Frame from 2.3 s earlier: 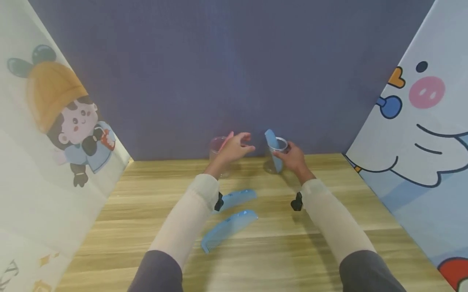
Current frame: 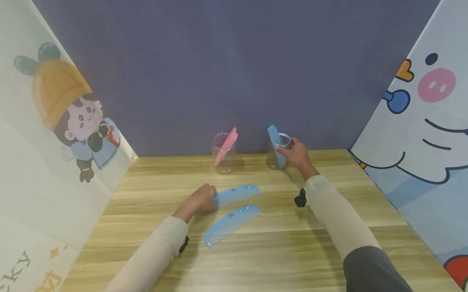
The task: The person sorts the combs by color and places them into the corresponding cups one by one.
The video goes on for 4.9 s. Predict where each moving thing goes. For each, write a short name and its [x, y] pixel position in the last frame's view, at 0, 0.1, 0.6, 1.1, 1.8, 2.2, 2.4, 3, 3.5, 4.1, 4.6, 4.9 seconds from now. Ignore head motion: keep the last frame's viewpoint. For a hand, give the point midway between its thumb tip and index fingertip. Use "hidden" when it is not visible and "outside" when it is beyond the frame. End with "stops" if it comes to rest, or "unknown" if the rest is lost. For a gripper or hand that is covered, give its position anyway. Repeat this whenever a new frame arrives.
blue plastic comb: [234, 195] [234, 194] [236, 191] [236, 189] [239, 179] [241, 175] [242, 175] [247, 163] [257, 141] [262, 131] [268, 129] [275, 132]
left hand: [218, 206] [217, 205] [218, 196] [221, 191] [229, 176] [232, 171] [233, 169] [238, 158] [247, 136] [252, 125] [261, 118] [264, 112]

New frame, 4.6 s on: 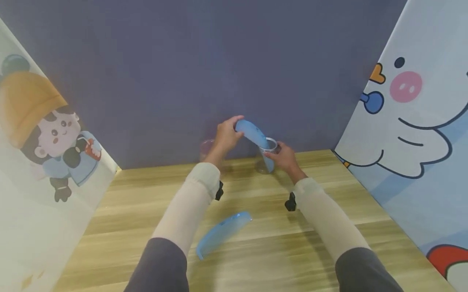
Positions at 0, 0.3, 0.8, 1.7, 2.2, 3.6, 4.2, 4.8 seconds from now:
blue plastic comb: [253, 134] [260, 136] [264, 148] stops
blue plastic comb: [223, 231] [223, 231] [223, 231] [223, 231] [223, 231] [224, 226] [226, 221] [226, 215]
left hand: [245, 123] [248, 118] [252, 130] [225, 174] [216, 199] [208, 239] [209, 231] [208, 222]

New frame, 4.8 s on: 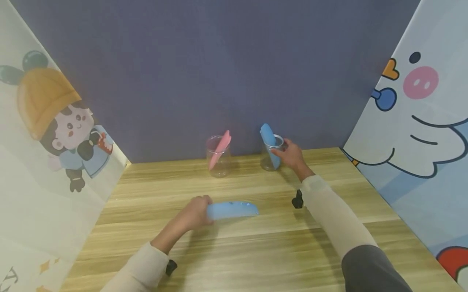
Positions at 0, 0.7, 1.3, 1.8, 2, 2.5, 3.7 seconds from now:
blue plastic comb: [231, 210] [233, 193] [238, 178] [242, 155] [246, 146] [255, 131] [272, 140]
left hand: [213, 216] [222, 191] [226, 174] [230, 151] [235, 141] [245, 125] [263, 121]

